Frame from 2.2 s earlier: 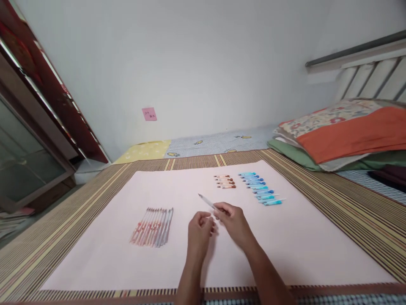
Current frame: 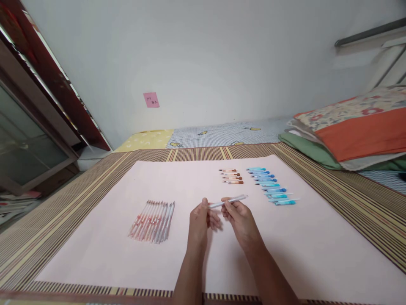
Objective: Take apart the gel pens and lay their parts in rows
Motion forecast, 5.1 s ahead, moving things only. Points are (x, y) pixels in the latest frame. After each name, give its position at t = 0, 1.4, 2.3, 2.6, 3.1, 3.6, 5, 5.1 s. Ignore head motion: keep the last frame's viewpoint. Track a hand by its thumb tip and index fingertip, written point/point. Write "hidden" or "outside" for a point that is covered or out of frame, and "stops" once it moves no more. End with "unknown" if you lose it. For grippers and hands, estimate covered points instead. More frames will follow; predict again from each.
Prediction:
translucent gray pen barrel: (237, 198) (236, 200) (236, 200) (238, 198) (243, 200) (251, 203) stops
left hand: (211, 199)/(216, 208) (209, 198)/(212, 208) (209, 200)/(210, 211) (207, 197)/(209, 210) (206, 198)/(207, 211) (207, 198)/(207, 211) (215, 203)/(211, 205) (217, 205)/(212, 202)
right hand: (226, 200)/(222, 201) (223, 201)/(221, 201) (224, 201)/(220, 200) (228, 199)/(225, 199) (235, 199)/(236, 196) (232, 199)/(234, 198) (225, 201)/(223, 201) (227, 200)/(225, 202)

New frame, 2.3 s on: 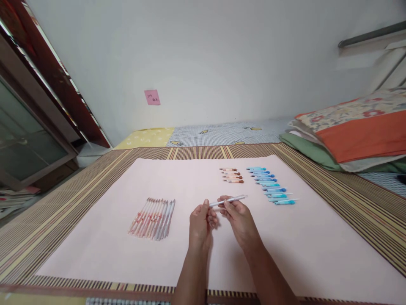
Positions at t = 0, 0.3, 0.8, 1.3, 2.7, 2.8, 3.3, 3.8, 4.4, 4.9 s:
pale gray gel pen (grip and tip section): (214, 204) (212, 205) (211, 204) (211, 203) (216, 203) (215, 203) (216, 202) (214, 201) (226, 210) (227, 210)
translucent gray pen barrel: (237, 198) (239, 197) (244, 199) (252, 202) stops
thin white pen refill: hidden hidden (223, 199) (222, 198) (229, 201) (229, 201) (235, 199) (237, 199) (233, 192) (227, 194)
left hand: (210, 198)/(210, 209) (208, 196)/(209, 208) (207, 196)/(207, 209) (208, 196)/(208, 209) (216, 201)/(212, 203) (217, 203)/(212, 201) (216, 202)/(212, 201) (216, 202)/(212, 200) (230, 209)/(227, 210) (230, 208)/(226, 216)
right hand: (224, 199)/(221, 198) (228, 197)/(225, 198) (235, 197)/(236, 195) (232, 198)/(234, 197) (226, 200)/(224, 200) (227, 199)/(225, 200) (237, 195)/(235, 198) (242, 194)/(241, 197) (240, 197)/(238, 193) (235, 196)/(231, 195)

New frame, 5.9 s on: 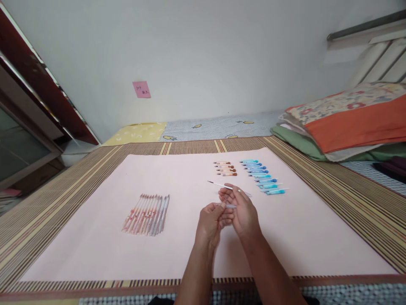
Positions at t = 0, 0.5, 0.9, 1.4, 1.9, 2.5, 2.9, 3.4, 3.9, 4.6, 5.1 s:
pale gray gel pen (grip and tip section): (227, 205) (212, 196) (211, 194) (215, 195) (215, 195) (213, 197) (214, 197) (227, 183) (226, 179) stops
thin white pen refill: (221, 186) (229, 193) (222, 194) (226, 192) (228, 191) (226, 195) (227, 195) (240, 181) (236, 177) (234, 179) hidden
left hand: (228, 202)/(225, 208) (211, 199)/(209, 197) (208, 197)/(209, 194) (213, 195)/(213, 193) (215, 195)/(214, 192) (215, 199)/(214, 195) (213, 197)/(212, 197) (206, 193)/(207, 195) (199, 193)/(200, 195) stops
right hand: (233, 185)/(227, 185) (238, 183)/(234, 189) (225, 188)/(222, 187) (225, 187)/(222, 187) (227, 189)/(223, 187) (223, 193)/(223, 192) (221, 194)/(220, 193) (233, 182)/(234, 182) (228, 177)/(232, 177) (238, 179)/(234, 180) (236, 179)/(233, 180)

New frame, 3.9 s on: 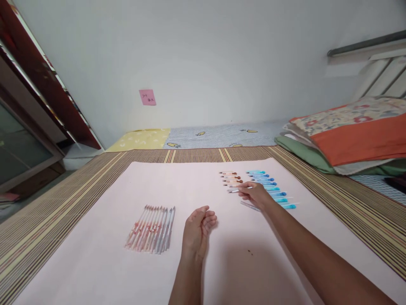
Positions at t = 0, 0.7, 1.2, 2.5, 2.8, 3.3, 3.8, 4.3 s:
right hand: (235, 189)/(240, 188) (245, 191)/(241, 191) (243, 190)/(240, 191) (242, 188)/(240, 188) (243, 188)/(240, 189) (246, 188)/(243, 191) (247, 188)/(245, 191) (253, 203)/(252, 206)

